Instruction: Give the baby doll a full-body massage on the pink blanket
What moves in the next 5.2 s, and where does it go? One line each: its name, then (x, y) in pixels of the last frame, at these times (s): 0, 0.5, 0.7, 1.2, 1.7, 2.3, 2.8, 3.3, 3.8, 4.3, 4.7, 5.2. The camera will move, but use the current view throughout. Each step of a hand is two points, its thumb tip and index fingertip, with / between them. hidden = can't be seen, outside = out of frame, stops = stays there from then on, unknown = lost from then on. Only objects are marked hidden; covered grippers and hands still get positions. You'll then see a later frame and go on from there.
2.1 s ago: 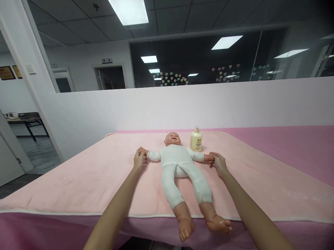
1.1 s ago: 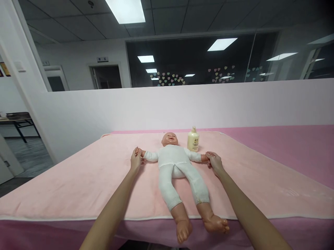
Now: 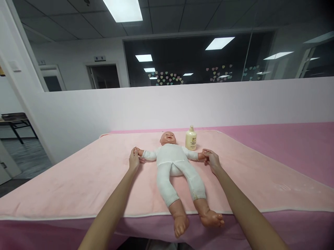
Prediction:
left hand: (137, 149)/(137, 147) (140, 150)/(138, 148) (140, 150)/(138, 148) (140, 150)/(138, 148) (139, 150)/(138, 148) (139, 150)/(138, 150) (139, 151)/(137, 152) (136, 152)/(138, 152) (138, 150)/(138, 152) (135, 151)/(136, 155) (133, 150)/(137, 152) unknown
right hand: (203, 153)/(203, 150) (206, 150)/(204, 150) (209, 148)/(204, 149) (207, 151)/(204, 149) (201, 153)/(202, 148) (202, 152)/(203, 151) (200, 152)/(199, 151) (200, 151)/(199, 151) (200, 153)/(198, 150) (200, 151)/(199, 151) (203, 149)/(199, 150) (199, 152)/(199, 150)

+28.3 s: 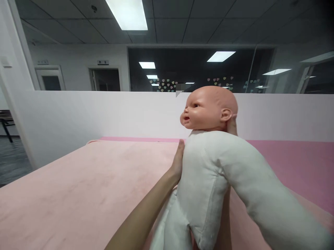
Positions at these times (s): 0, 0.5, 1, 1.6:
baby doll with white cloth body: (205, 177) (169, 186) (161, 187) (158, 191)
right hand: (248, 108)/(205, 101) (172, 129)/(185, 121) (165, 146)/(175, 144) (162, 156)/(172, 153)

